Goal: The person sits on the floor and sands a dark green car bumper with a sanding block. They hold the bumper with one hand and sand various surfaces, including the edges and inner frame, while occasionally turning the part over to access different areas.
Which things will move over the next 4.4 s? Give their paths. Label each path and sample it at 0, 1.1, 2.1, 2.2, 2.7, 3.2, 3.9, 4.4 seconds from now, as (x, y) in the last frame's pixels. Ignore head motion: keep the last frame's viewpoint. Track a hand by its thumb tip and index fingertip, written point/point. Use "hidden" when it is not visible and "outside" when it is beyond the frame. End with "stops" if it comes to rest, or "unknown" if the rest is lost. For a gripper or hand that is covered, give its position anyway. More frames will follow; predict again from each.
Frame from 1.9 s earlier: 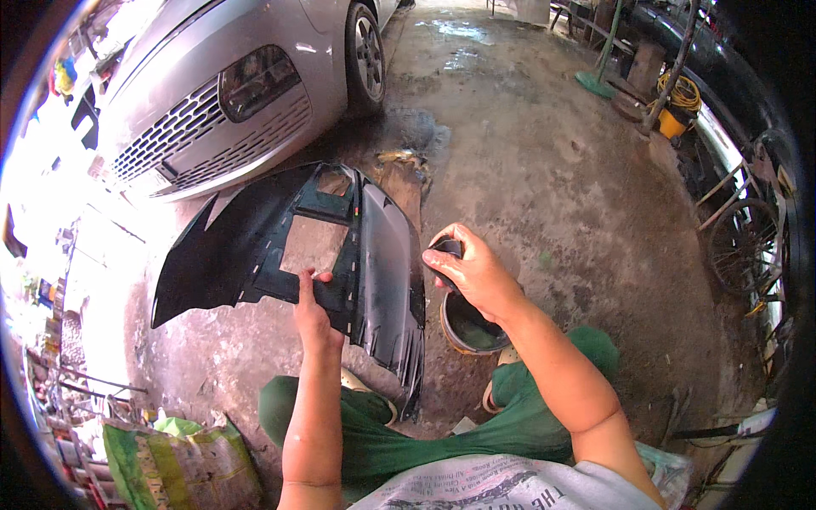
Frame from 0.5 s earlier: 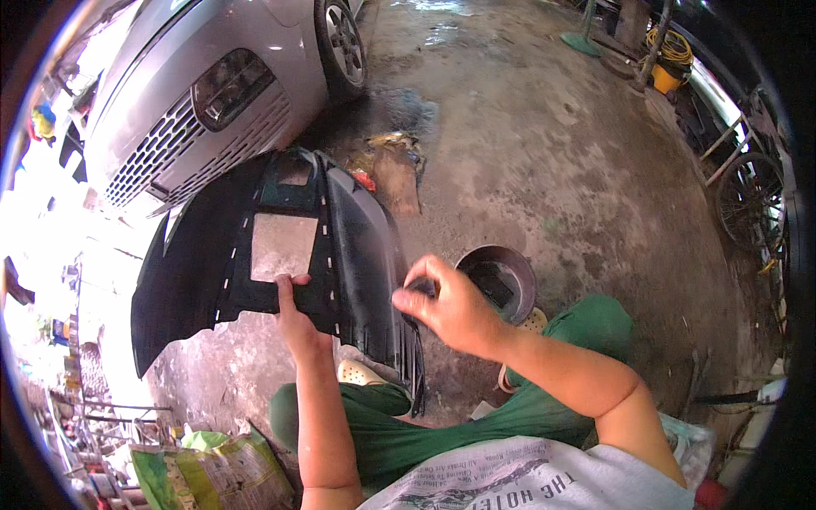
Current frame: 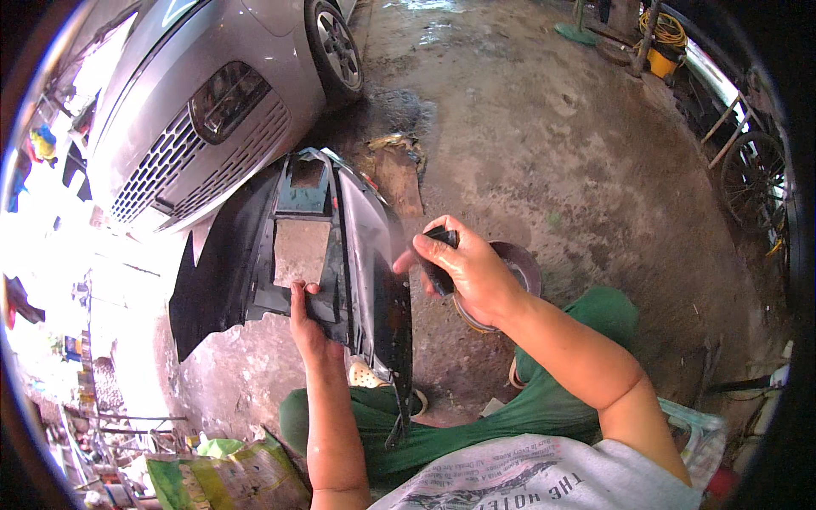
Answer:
dark green plastic bumper panel: (303, 255) (303, 259) (344, 255) (345, 258) (363, 260) (360, 254) (277, 279) (303, 290)
small black sanding block: (440, 258) (424, 292) (422, 274) (408, 265) (360, 189) (387, 180) (491, 263) (489, 284)
left hand: (291, 286)/(301, 285) (299, 285)/(305, 286) (346, 272)/(357, 267) (350, 268)/(365, 264) (364, 264)/(407, 252) (425, 357)/(399, 298) (292, 297)/(280, 281) (311, 299)/(300, 282)
right hand: (419, 237)/(418, 240) (399, 294)/(407, 289) (400, 260)/(409, 254) (389, 249)/(400, 244) (336, 167)/(349, 164) (359, 153)/(370, 149) (490, 252)/(492, 243) (494, 285)/(492, 278)

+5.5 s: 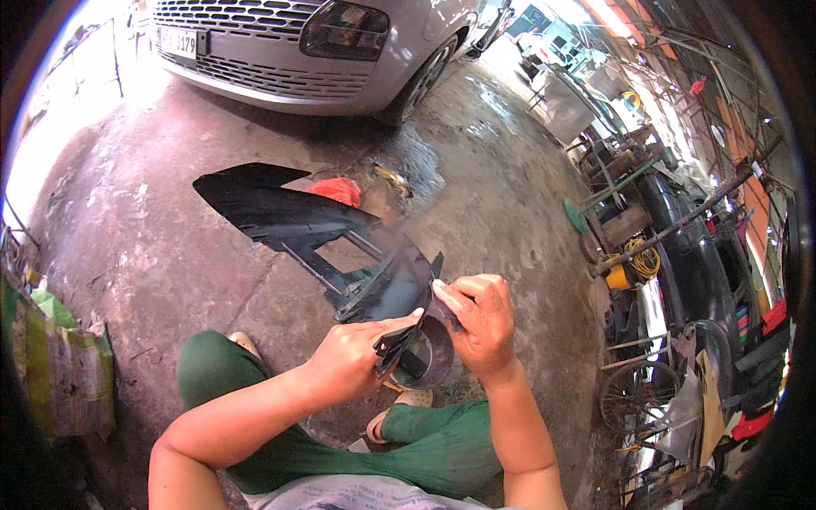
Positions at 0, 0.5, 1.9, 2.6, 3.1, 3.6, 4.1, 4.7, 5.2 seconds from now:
dark green plastic bumper panel: (344, 249) (344, 249) (359, 271) (352, 270) (341, 255) (355, 279) (363, 267) (350, 263) (353, 263)
small black sanding block: (442, 306) (417, 387) (340, 344) (352, 310) (359, 289) (345, 306) (329, 325) (335, 331) (360, 307)
left hand: (388, 365)/(414, 319) (391, 362)/(416, 316) (369, 338)/(371, 308) (356, 329)/(366, 299) (362, 329)/(369, 296) (363, 325)/(365, 291) (349, 317)/(349, 289) (337, 323)/(352, 297) (353, 316)/(358, 285)
right hand: (443, 321)/(431, 296) (421, 378)/(407, 357) (367, 344)/(361, 315) (405, 287)/(413, 252) (384, 303)/(388, 263) (412, 274)/(420, 245) (358, 333)/(354, 297) (355, 340)/(352, 302) (376, 317)/(375, 287)

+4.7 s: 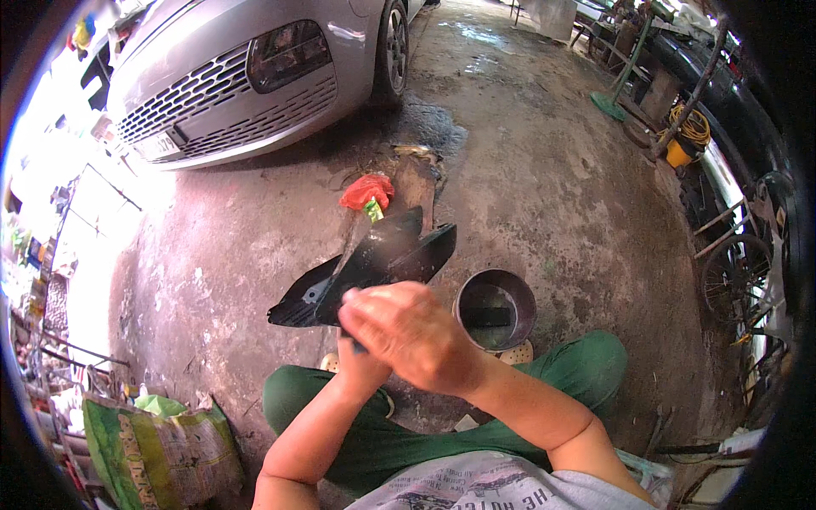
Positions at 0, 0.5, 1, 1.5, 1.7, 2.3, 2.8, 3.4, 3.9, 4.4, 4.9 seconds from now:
dark green plastic bumper panel: (372, 261) (367, 263) (372, 253) (365, 282) (368, 282) (389, 256) (377, 253) (378, 251) (357, 246) (344, 248) (337, 252)
small black sanding block: (353, 339) (376, 306) (396, 277) (397, 296) (393, 310) (353, 341) hidden hidden (335, 360) (347, 355) (379, 317)
left hand: (384, 320)/(385, 292) (388, 312)/(380, 281) (326, 298)/(365, 260) (278, 290)/(377, 257) (322, 303)/(387, 276) (334, 296)/(371, 279) (328, 300)/(366, 268) (327, 293)/(364, 270) (313, 306)/(354, 275) (321, 312)/(338, 263) (293, 313)/(323, 254)
right hand: (380, 340)/(356, 308) (400, 308)/(382, 282) (407, 289)/(390, 263) (413, 309)/(385, 294) (407, 316)/(382, 300) (384, 353)/(364, 329) (390, 330)/(369, 303) (387, 331)/(364, 303) (366, 368)/(344, 341) (375, 361)/(356, 329) (397, 331)/(382, 299)

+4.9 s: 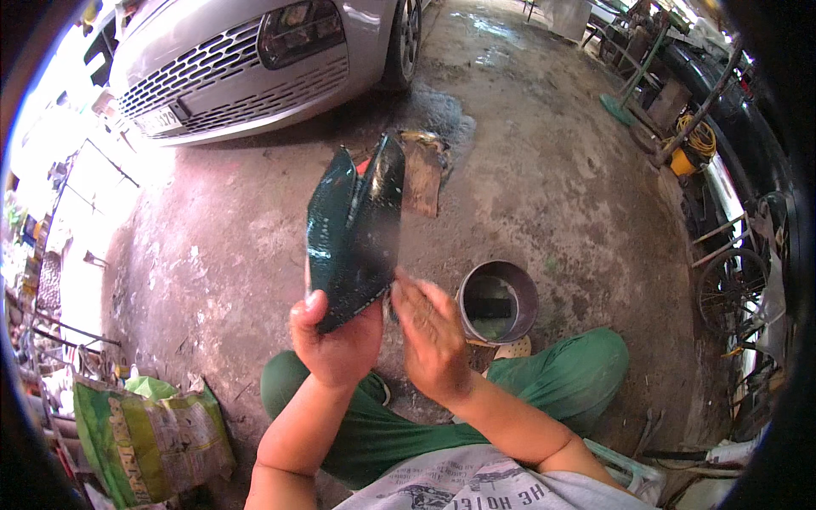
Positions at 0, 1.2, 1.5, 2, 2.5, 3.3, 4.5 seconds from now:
dark green plastic bumper panel: (354, 232) (398, 246) (384, 255) (384, 250) (379, 244) (397, 239) (392, 245)
small black sanding block: (393, 303) (347, 292) (465, 223) hidden hidden hidden hidden
left hand: (304, 295)/(338, 234) (315, 246)/(359, 251) (300, 253)/(345, 236) (323, 275)/(357, 247) (322, 273)/(365, 252) (409, 311)/(404, 275) (409, 302)/(413, 274)
right hand: (409, 318)/(398, 284) (369, 319)/(346, 294) (457, 252)/(448, 226) (434, 269)/(422, 242) (435, 255)/(429, 224) (402, 322)/(371, 295) (467, 257)/(453, 234)

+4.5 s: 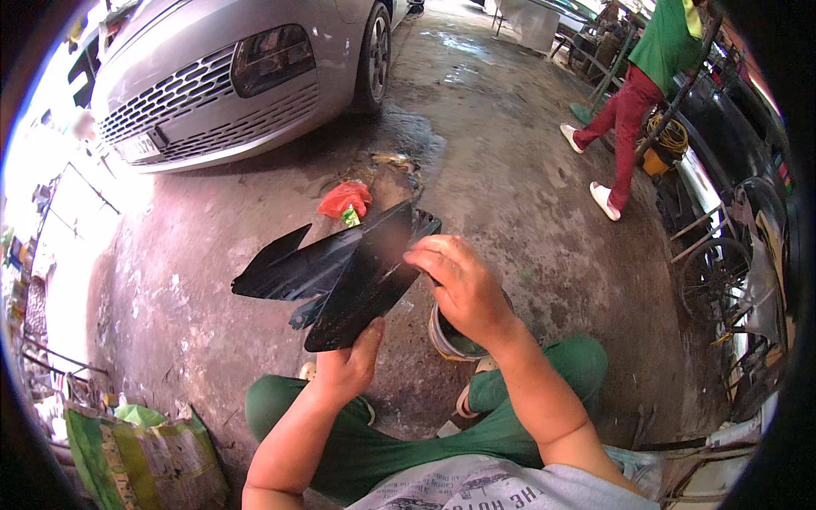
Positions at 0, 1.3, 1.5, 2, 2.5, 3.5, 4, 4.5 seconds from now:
dark green plastic bumper panel: (357, 270) (335, 259) (333, 250) (361, 249) (367, 254) (359, 266) (351, 262) (342, 265)
small black sanding block: hidden (491, 235) (487, 234) (505, 242) (495, 265) (413, 275) hidden hidden
left hand: (377, 323)/(378, 296) (323, 309)/(302, 270) (284, 296)/(266, 260) (246, 278)/(259, 252) (265, 265)/(291, 249) (293, 278)/(337, 251) (292, 286)/(323, 258) (289, 288)/(319, 257)
right hand: (429, 277)/(414, 257) (489, 232)/(483, 227) (494, 217)/(477, 206) (511, 228)/(494, 216) (501, 252)/(487, 246) (411, 294)/(393, 277) (387, 324)/(365, 310) (399, 297)/(380, 278)

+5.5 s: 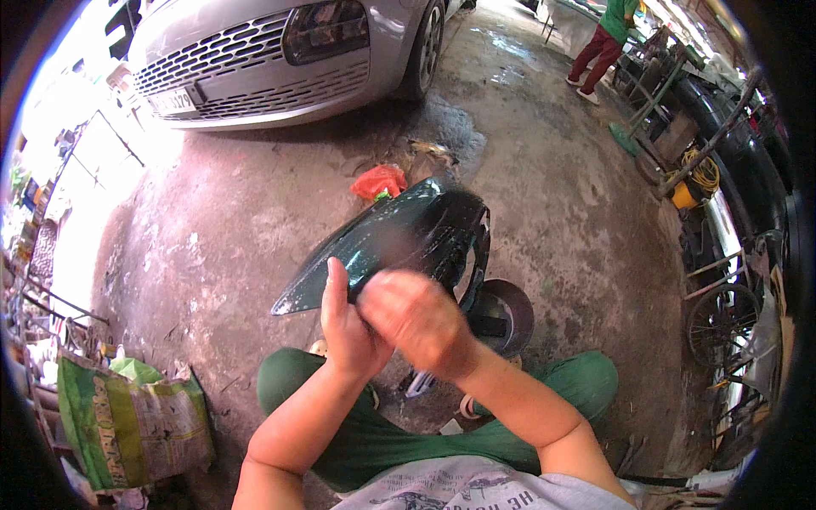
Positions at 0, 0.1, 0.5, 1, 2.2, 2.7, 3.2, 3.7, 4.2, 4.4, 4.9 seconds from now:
dark green plastic bumper panel: (393, 245) (394, 239) (384, 255) (389, 237) (370, 220) (409, 244) (487, 221) (567, 182) (596, 147) (562, 145) (438, 131)
small black sanding block: hidden hidden (436, 206) hidden hidden (528, 278) (480, 270) (548, 243) (744, 235) (705, 237) (568, 232)
left hand: (326, 263)/(381, 243) (325, 264)/(383, 241) (322, 268)/(384, 232) (306, 273)/(371, 241) (245, 248)/(291, 212) (285, 184)/(330, 170) (465, 99)/(466, 128) (576, 64)/(552, 93) (348, 306)/(372, 242) (435, 368)/(478, 255) (378, 221)/(383, 170)
right hand: (400, 305)/(384, 281) (407, 295)/(391, 270) (432, 250)/(420, 221) (389, 314)/(370, 291) (424, 439)/(421, 425) (531, 264)/(520, 258) (496, 276)/(484, 270) (555, 241)/(553, 232) (753, 244)/(739, 200) (714, 243)/(701, 196) (577, 221)/(562, 206)

